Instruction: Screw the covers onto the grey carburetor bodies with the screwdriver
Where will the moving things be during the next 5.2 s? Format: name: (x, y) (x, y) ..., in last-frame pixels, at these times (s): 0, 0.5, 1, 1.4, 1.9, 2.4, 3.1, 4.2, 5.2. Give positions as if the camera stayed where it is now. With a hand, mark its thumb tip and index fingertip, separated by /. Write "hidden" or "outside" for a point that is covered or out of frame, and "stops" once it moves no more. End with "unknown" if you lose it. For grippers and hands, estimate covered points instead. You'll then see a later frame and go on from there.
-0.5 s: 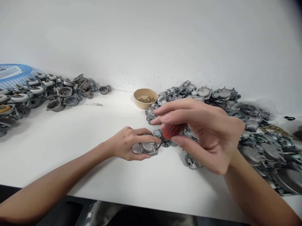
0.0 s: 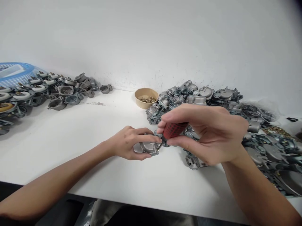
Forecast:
red-handled screwdriver: (172, 131) (175, 130) (174, 134) (172, 132) (176, 129) (182, 131) (164, 133) (163, 138) (164, 141)
left hand: (150, 155)/(159, 141) (150, 155)/(159, 142) (150, 156)/(159, 143) (149, 155)/(158, 144) (149, 163)/(157, 139) (147, 168)/(156, 134) (150, 161)/(158, 136) stops
right hand: (172, 138)/(163, 121) (167, 142)/(165, 121) (169, 143)/(164, 126) (165, 144)/(164, 120) (170, 140)/(173, 115) (168, 143)/(185, 109) (161, 145)/(158, 118) (159, 149)/(154, 130) (157, 151)/(152, 132)

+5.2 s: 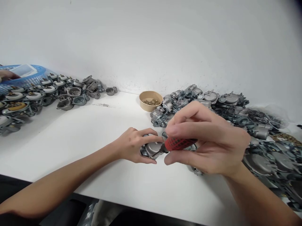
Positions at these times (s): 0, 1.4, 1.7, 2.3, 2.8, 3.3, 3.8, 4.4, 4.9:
red-handled screwdriver: (176, 144) (169, 135) (169, 134) (172, 138) (171, 139) (174, 133) (172, 144) (195, 135) (159, 167)
grey carburetor with cover: (153, 148) (151, 149) (152, 148) (152, 148) (153, 148) (153, 148) (152, 149) (151, 145) (139, 120)
left hand: (157, 163)/(162, 141) (156, 163)/(161, 140) (156, 164)/(160, 141) (156, 163)/(162, 140) (156, 162)/(162, 140) (157, 162)/(161, 140) (157, 163)/(160, 142) (154, 154)/(159, 138) (145, 126)/(144, 112)
right hand: (168, 154)/(166, 135) (176, 142)/(164, 121) (170, 142)/(165, 121) (165, 148)/(164, 129) (173, 145)/(162, 130) (173, 143)/(166, 121) (165, 150)/(162, 141) (182, 143)/(198, 114) (160, 173)/(151, 178)

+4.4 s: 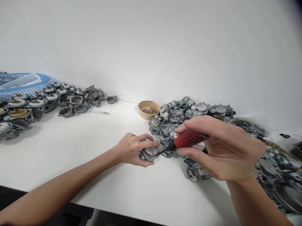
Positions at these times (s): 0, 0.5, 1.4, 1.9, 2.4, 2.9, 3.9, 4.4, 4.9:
red-handled screwdriver: (185, 141) (157, 171) (151, 159) (150, 155) (151, 155) (152, 142) (152, 154) stops
grey carburetor with cover: (150, 151) (141, 127) (145, 127) (144, 127) (209, 116) (219, 113) stops
left hand: (153, 161)/(157, 145) (144, 134)/(143, 121) (146, 137)/(146, 120) (146, 134)/(146, 121) (223, 128)/(223, 111) (224, 129)/(221, 114) (99, 98)/(99, 95) (23, 123)/outside (18, 123)/(2, 123)
right hand: (177, 147)/(185, 126) (158, 179)/(150, 184) (152, 175)/(149, 175) (150, 177)/(148, 175) (150, 177)/(148, 174) (163, 177)/(166, 183) (154, 172)/(152, 174) stops

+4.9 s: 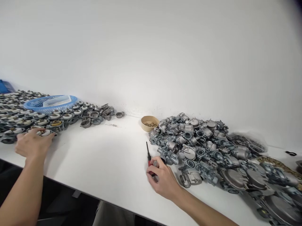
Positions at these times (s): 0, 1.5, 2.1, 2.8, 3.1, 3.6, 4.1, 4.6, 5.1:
grey carburetor body with white float: (44, 134) (144, 148) stops
grey metal carburetor cover: (120, 115) (120, 115) (122, 114) (131, 116) (149, 135) (148, 136) (145, 143) (145, 146) (146, 146)
left hand: (57, 130)/(47, 130) (141, 145)/(145, 141) (125, 120)/(125, 118) (129, 120)/(128, 119) (144, 139)/(144, 137) (141, 140)/(145, 138) (140, 157)/(143, 145) (141, 155)/(141, 150) (141, 156)/(139, 150)
right hand: (150, 174)/(148, 175) (150, 173)/(145, 167) (151, 173)/(146, 171) (154, 168)/(149, 161) (150, 152)/(157, 133) (144, 142)/(152, 124) (143, 152)/(144, 137) (141, 134)/(144, 126) (147, 126)/(148, 124)

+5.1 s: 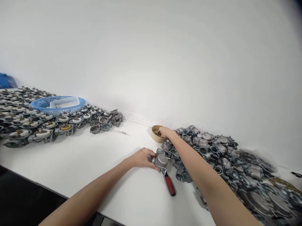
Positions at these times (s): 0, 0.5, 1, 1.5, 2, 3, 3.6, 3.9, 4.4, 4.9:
small brass screw: hidden hidden hidden hidden (159, 145) (158, 148) (157, 163) (158, 163) hidden hidden
left hand: (159, 171)/(155, 163) (159, 171)/(155, 164) (152, 166)/(157, 152) (153, 143)/(153, 140) (160, 148)/(157, 146) (156, 150)/(158, 149) (157, 164)/(159, 164) (157, 163)/(159, 164) (163, 165)/(160, 159) (163, 173)/(171, 160)
right hand: (157, 136)/(158, 135) (158, 134)/(159, 133) (159, 133)/(160, 132) (157, 133)/(158, 134) (160, 147)/(157, 146) (165, 153)/(161, 156) (166, 196)/(158, 195) (165, 198)/(159, 197) (176, 175)/(168, 174) (185, 164)/(179, 163)

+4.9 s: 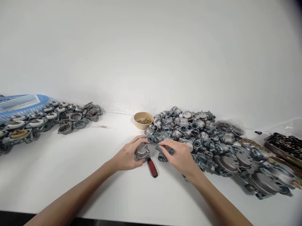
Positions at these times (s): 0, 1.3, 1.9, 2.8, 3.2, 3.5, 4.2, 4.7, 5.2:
red-handled screwdriver: (151, 166) (151, 163) (169, 140) (161, 137) (161, 139) stops
grey carburetor body with white float: (142, 154) (139, 154) (144, 162) (145, 166) stops
grey metal carburetor cover: (142, 150) (138, 151) (144, 158) (145, 164) stops
left hand: (144, 159)/(150, 144) (140, 164)/(146, 145) (145, 168)/(154, 152) (148, 169)/(155, 157) (148, 170)/(154, 158) stops
right hand: (163, 146)/(158, 146) (154, 167)/(153, 171) (173, 141)/(162, 130) (165, 139)/(153, 131) (163, 141)/(151, 136) (163, 142)/(152, 136) (162, 142)/(152, 137) (161, 147)/(156, 140) (160, 144)/(151, 136)

